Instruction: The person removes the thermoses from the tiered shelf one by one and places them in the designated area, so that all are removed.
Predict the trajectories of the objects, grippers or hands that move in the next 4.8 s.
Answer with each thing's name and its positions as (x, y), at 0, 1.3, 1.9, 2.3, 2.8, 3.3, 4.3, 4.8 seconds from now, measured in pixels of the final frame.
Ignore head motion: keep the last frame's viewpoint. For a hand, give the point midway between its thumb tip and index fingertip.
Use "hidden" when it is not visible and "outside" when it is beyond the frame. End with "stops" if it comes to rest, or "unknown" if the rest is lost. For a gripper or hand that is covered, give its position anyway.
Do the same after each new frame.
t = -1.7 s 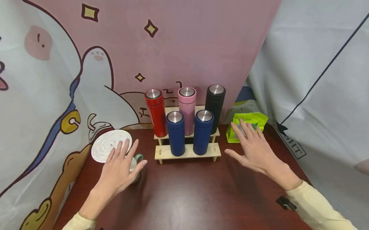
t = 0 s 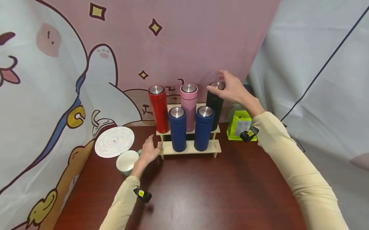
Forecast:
black thermos: (215, 104) (228, 100) (251, 98) (265, 100) (284, 106) (292, 119) (285, 135) (281, 134)
left hand: (160, 138) (164, 144) stops
right hand: (218, 79) (236, 78) (265, 72) (280, 73) (301, 84) (308, 100) (300, 122) (298, 122)

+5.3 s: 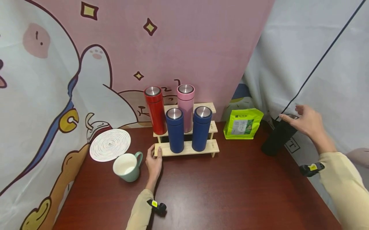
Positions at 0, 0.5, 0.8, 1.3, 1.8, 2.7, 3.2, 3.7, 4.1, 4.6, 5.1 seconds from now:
pink thermos: (186, 106) (186, 106) (186, 106) (186, 106) (186, 106) (186, 106) (186, 106) (192, 105) (201, 101) (216, 100) (231, 99)
right hand: (293, 112) (281, 93) (268, 87) (250, 80) (227, 73) (191, 85) (189, 92) (196, 88) (207, 86) (225, 82) (242, 78)

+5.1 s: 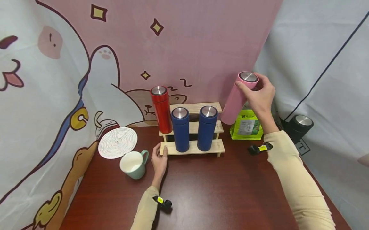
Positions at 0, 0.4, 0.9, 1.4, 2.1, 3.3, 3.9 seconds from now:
pink thermos: (237, 98) (248, 104) (259, 116) (261, 128) (264, 136) (265, 137) (268, 136)
right hand: (249, 78) (260, 83) (272, 95) (276, 110) (277, 121) (284, 118) (275, 100)

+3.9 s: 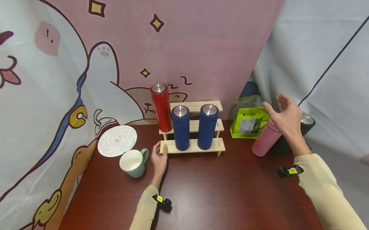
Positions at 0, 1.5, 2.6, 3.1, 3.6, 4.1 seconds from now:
red thermos: (162, 107) (162, 107) (162, 107) (162, 109) (167, 107) (178, 101)
right hand: (278, 98) (201, 65) (164, 81) (161, 90) (167, 88) (181, 87)

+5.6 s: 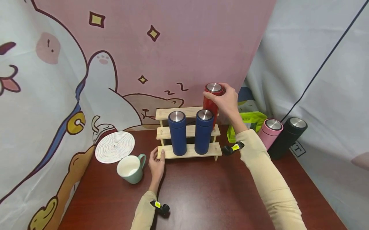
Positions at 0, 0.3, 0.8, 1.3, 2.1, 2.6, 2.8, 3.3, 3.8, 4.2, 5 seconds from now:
red thermos: (212, 104) (218, 108) (229, 110) (236, 119) (237, 135) (236, 138) stops
right hand: (216, 88) (225, 87) (239, 88) (246, 98) (246, 119) (247, 124) (248, 125) (247, 116) (237, 107) (224, 105) (208, 117)

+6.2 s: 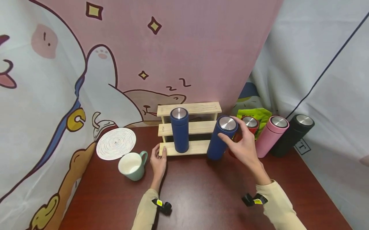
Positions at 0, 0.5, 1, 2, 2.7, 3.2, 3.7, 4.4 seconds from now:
dark blue thermos: (221, 138) (238, 145) (256, 152) (294, 157) (309, 155) (310, 157) (308, 157) (303, 160)
right hand: (230, 126) (248, 133) (268, 137) (314, 141) (334, 141) (335, 144) (336, 139) (319, 109)

